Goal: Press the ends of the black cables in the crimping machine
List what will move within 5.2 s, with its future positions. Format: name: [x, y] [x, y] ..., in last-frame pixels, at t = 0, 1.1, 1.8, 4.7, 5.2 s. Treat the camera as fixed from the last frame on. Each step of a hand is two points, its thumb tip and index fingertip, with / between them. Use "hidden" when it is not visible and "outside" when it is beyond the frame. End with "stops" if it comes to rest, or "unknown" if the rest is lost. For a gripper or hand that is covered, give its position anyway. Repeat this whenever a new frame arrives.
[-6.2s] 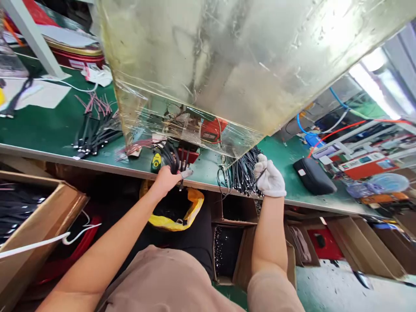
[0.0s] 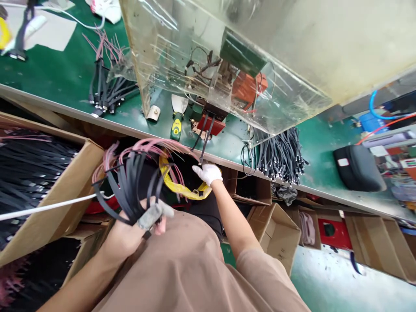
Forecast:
bundle of black cables with pink wire ends: [133, 185] [184, 126] [157, 182] hidden outside
pair of black cables: [202, 141] [205, 131] [188, 161] hidden hidden
left hand: [163, 209]/[167, 214] [213, 151]/[204, 154] [181, 209]/[181, 212] unknown
right hand: [192, 164]/[197, 165] [201, 130]/[202, 138] [174, 176]/[173, 174] [212, 161]/[219, 146] [208, 164]/[219, 146]

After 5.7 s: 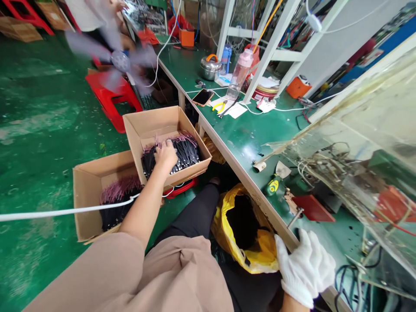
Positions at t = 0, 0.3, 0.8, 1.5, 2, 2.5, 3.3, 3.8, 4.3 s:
scraper with yellow-green handle: [277, 179] [277, 179] [267, 174] [300, 184] [287, 184] [288, 182] [275, 176] [326, 223] [270, 169]
left hand: [179, 148]/[176, 141] [241, 173]/[245, 169] [260, 182]/[261, 174] [290, 188]/[300, 179] [270, 189]/[273, 175] [280, 189]/[276, 175] [266, 184]/[264, 170] [310, 220]/[307, 205] [257, 172]/[254, 162]
right hand: [276, 236]/[304, 230] [282, 238]/[298, 231] [287, 238]/[293, 223] [285, 233]/[290, 220] [283, 232]/[287, 218] [287, 231]/[289, 220] [286, 231]/[290, 220] [279, 232]/[291, 222] [302, 238]/[302, 230]

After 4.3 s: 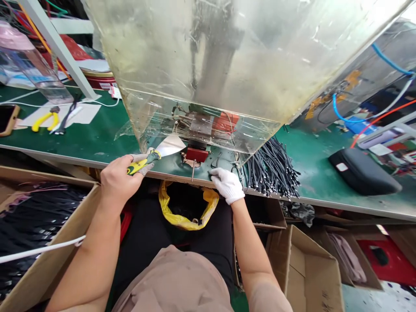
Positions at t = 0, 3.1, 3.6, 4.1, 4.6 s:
pair of black cables: hidden hidden [195, 188] [193, 175] [194, 171]
left hand: [146, 164]/[138, 158] [156, 196]/[162, 187] [158, 196]/[160, 189] [163, 195]/[163, 188] [160, 195]/[161, 191]

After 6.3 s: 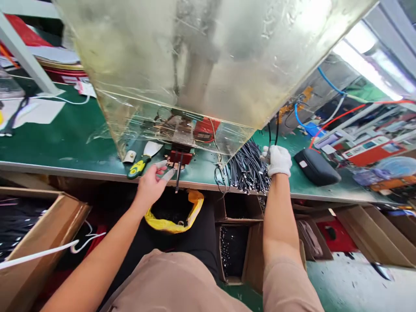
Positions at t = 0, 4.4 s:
pair of black cables: [178, 172] [132, 215]
pair of black cables: [273, 134] [171, 166]
left hand: [169, 171]/[164, 167] [135, 243]/[145, 250]
right hand: [269, 143]/[265, 144] [184, 197]/[185, 198]

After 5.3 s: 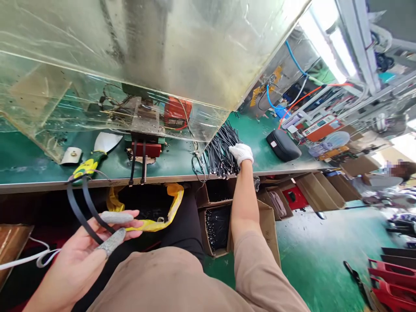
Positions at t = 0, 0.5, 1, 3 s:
pair of black cables: [84, 211] [61, 195] [121, 160] outside
pair of black cables: [138, 161] [138, 161] [138, 162] [18, 233]
pair of black cables: hidden hidden [248, 116] [146, 171]
left hand: [128, 232]/[126, 219] [121, 214]/[113, 198] [146, 164]/[136, 166] [32, 266]/[62, 284]

